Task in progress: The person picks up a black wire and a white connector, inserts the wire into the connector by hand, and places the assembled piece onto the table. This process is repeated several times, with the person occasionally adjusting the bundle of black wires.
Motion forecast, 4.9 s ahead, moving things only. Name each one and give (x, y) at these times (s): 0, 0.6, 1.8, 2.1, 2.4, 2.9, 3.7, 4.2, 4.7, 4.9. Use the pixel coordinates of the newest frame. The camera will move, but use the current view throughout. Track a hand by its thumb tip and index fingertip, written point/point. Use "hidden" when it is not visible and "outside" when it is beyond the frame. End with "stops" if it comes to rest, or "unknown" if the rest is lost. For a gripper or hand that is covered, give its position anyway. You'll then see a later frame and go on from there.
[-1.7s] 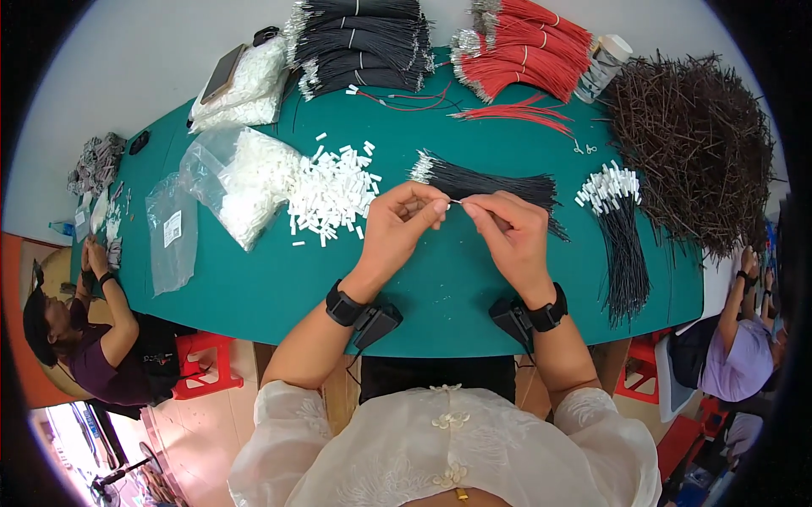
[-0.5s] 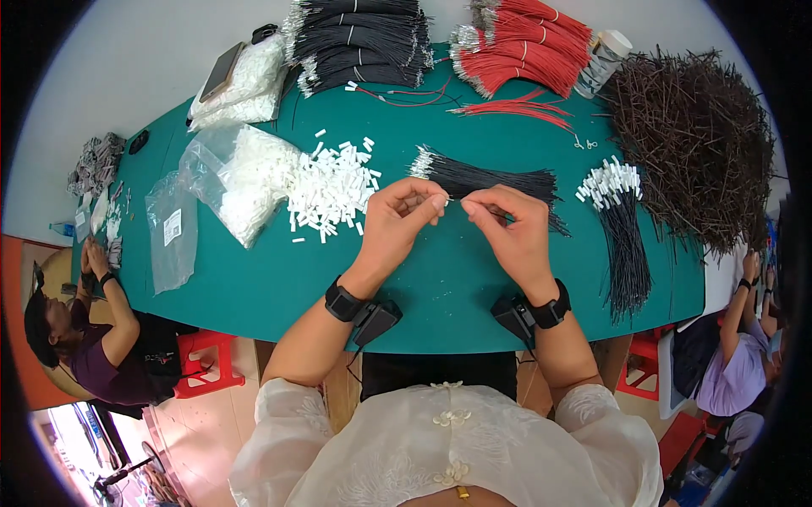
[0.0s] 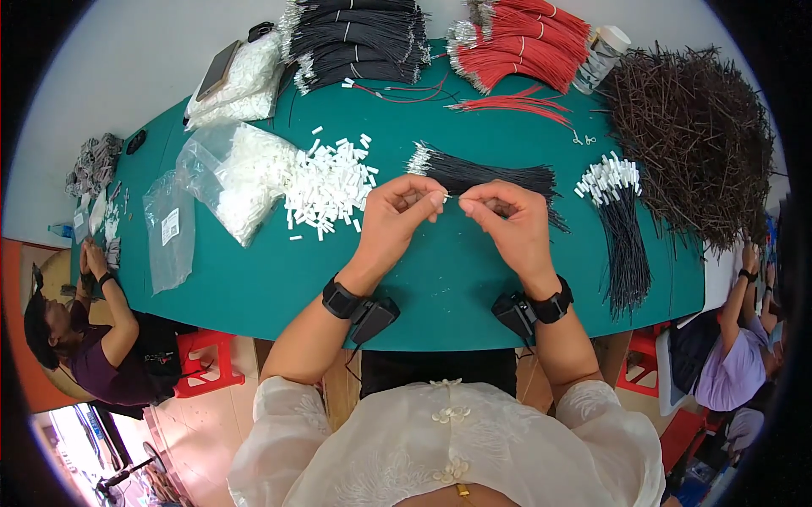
left hand: (439, 194)/(443, 193) (426, 182)/(438, 181) (436, 192)/(446, 183) (438, 193)/(447, 184) (441, 196)/(449, 186) (443, 197)/(452, 183) (443, 200)/(446, 191) stops

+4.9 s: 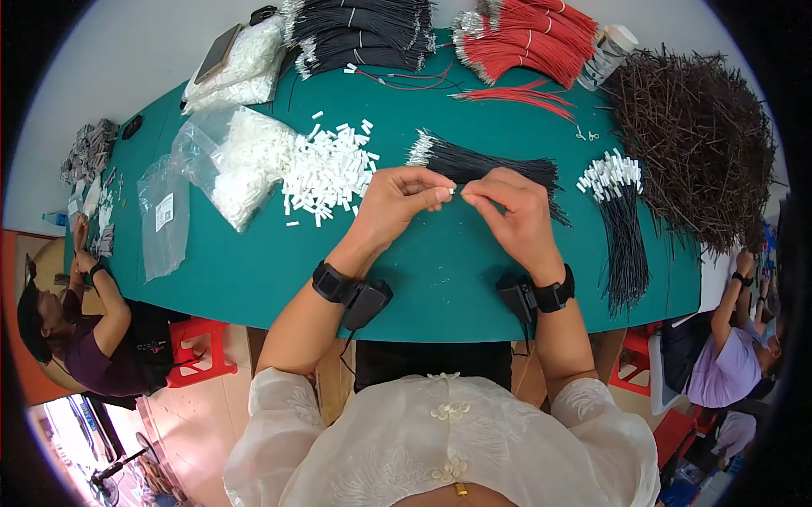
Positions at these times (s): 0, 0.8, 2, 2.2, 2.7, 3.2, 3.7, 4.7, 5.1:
white connector: (450, 190) (450, 191) (451, 183) (453, 186) (454, 189) (453, 207) (451, 223) stops
black wire: (495, 200) (493, 202) (494, 192) (496, 194) (492, 198) (492, 223) (495, 230) stops
left hand: (445, 193)/(450, 186) (446, 193)/(449, 186) (446, 186)/(451, 177) (448, 189)/(451, 180) (450, 192)/(453, 184) (452, 213)/(452, 207) (378, 192)/(382, 184) (451, 195)/(454, 188) (453, 196)/(456, 192)
right hand: (471, 197)/(470, 188) (470, 193)/(470, 185) (476, 188)/(478, 182) (473, 190)/(477, 185) (467, 190)/(470, 186) (480, 203)/(486, 202) (482, 183)/(481, 167) (493, 171)/(495, 157) (494, 165)/(495, 159)

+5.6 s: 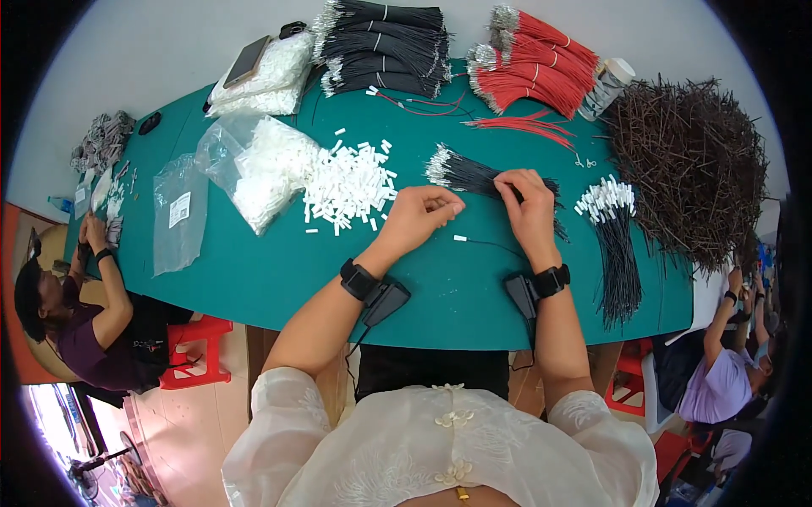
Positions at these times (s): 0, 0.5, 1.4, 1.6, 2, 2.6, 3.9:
white connector: (461, 207) (442, 176) (448, 179) (447, 165) (462, 162) (458, 160) (462, 176)
black wire: hidden (504, 199) (515, 193) (518, 186) (527, 180) (521, 189) (512, 196)
left hand: (458, 209)/(459, 208) (439, 180)/(442, 179) (440, 175)/(451, 170) (446, 162)/(460, 155) (459, 157)/(472, 146) (456, 152)/(459, 144) (454, 167)/(457, 164)
right hand: (501, 184)/(501, 179) (487, 201)/(486, 193) (491, 182)/(492, 178) (497, 174)/(498, 168) (508, 170)/(507, 166) (498, 178)/(500, 175) (491, 183)/(495, 183)

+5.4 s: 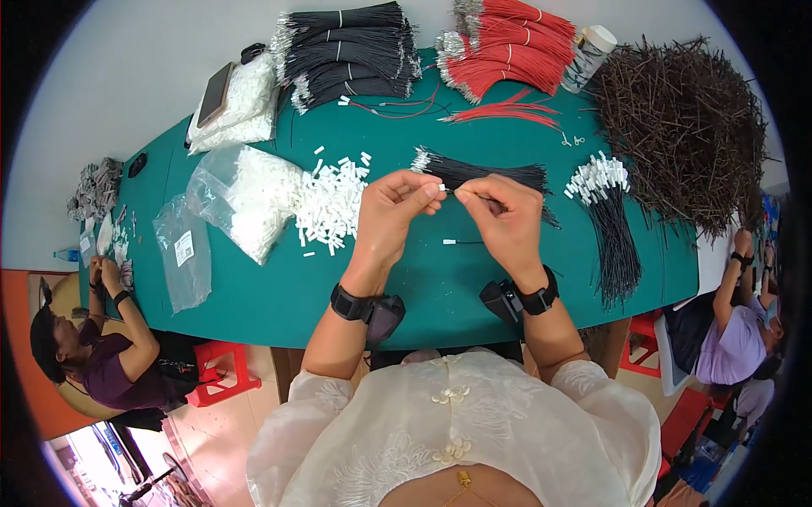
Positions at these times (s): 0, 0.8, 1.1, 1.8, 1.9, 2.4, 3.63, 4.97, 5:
white connector: (441, 188) (446, 190) (444, 192) (450, 229) (446, 231) stops
black wire: (488, 202) (479, 206) (472, 213) (482, 259) stops
left hand: (434, 185)/(437, 181) (438, 188)/(443, 184) (437, 189)/(442, 186) (451, 224)/(448, 220) (444, 227)/(441, 220) (374, 181)/(373, 176) (424, 193)/(425, 193) (422, 209)/(424, 204) (423, 210)/(424, 204)
right hand: (463, 190)/(465, 186) (460, 194)/(462, 190) (461, 196)/(461, 189) (487, 214)/(487, 206) (482, 202)/(484, 195) (469, 180)/(471, 173) (470, 206)/(469, 197) (460, 217)/(464, 214) (461, 216)/(465, 213)

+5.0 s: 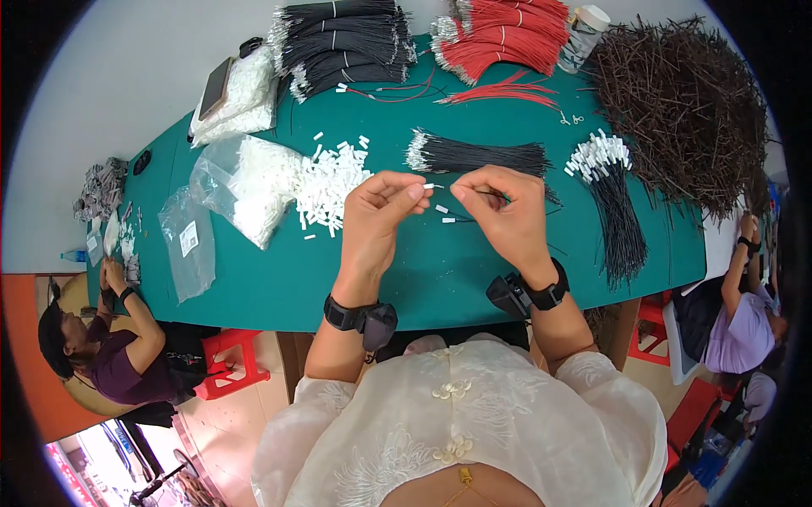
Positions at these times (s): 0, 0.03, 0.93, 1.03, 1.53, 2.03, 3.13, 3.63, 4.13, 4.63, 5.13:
white connector: (429, 186) (429, 186) (429, 193) (431, 195) (430, 199) (438, 202) (446, 220) stops
black wire: (487, 194) (487, 194) (485, 198) (483, 200) (481, 203) (480, 207) (482, 223) stops
white connector: hidden hidden hidden hidden hidden hidden (394, 151) (412, 178) (417, 176) (424, 181) (429, 186)
black wire: hidden hidden hidden hidden hidden hidden (483, 153) (485, 179) (485, 183) (484, 184) (479, 190)
left hand: (417, 184)/(419, 180) (418, 186)/(419, 180) (422, 198)/(419, 185) (422, 201)/(419, 189) (423, 205)/(420, 196) (431, 207)/(429, 198) (379, 148)/(407, 151) (389, 174)/(433, 172) (397, 181)/(421, 164) (423, 190)/(423, 173) (424, 194)/(424, 178)
right hand: (455, 191)/(459, 188) (456, 190)/(460, 188) (454, 194)/(458, 192) (453, 194)/(456, 192) (451, 200)/(451, 193) (452, 203)/(452, 197) (471, 153)/(473, 152) (471, 183)/(472, 173) (468, 185)/(470, 175) (468, 184)/(471, 176) (460, 189)/(464, 184)

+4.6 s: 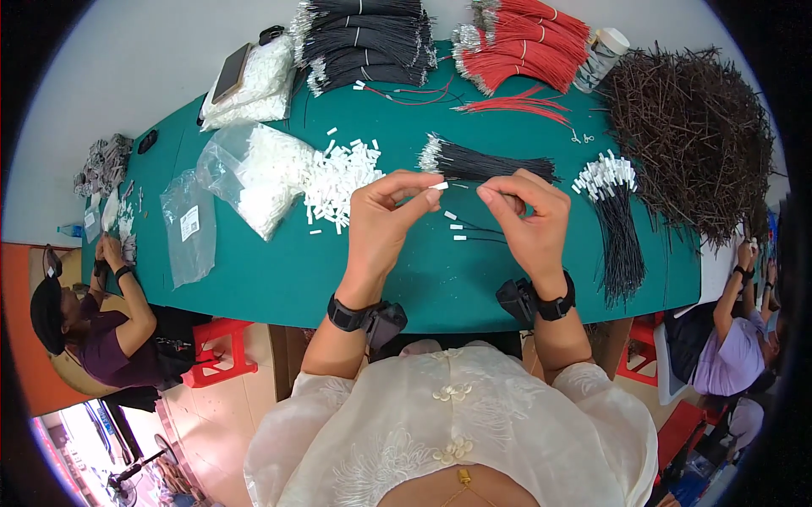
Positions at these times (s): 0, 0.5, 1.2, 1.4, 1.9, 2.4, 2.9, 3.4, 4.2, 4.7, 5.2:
white connector: (439, 186) (443, 192) (447, 202) (448, 203) (462, 233) stops
black wire: (506, 195) (500, 201) (497, 208) (497, 209) (491, 232) (499, 242) stops
white connector: hidden hidden hidden hidden hidden hidden (411, 153) (415, 168) (440, 192) stops
black wire: hidden hidden hidden hidden hidden hidden (506, 172) (514, 193) (500, 206) (502, 200) hidden
left hand: (436, 195)/(437, 178) (437, 199)/(439, 183) (438, 210)/(442, 195) (441, 208)/(444, 197) (413, 182)/(407, 170) (374, 145)/(369, 133) (413, 157)/(413, 149) (418, 165)/(420, 162) (435, 187)/(436, 183) (433, 189)/(438, 181) (429, 191)/(436, 180)
right hand: (482, 193)/(485, 185) (473, 197)/(478, 192) (467, 202)/(470, 197) (465, 205)/(468, 198) (489, 219)/(492, 211) (487, 171)/(490, 163) (491, 167)/(492, 166) (496, 189)/(497, 185) (472, 200)/(469, 189) (477, 194)/(478, 187) unknown

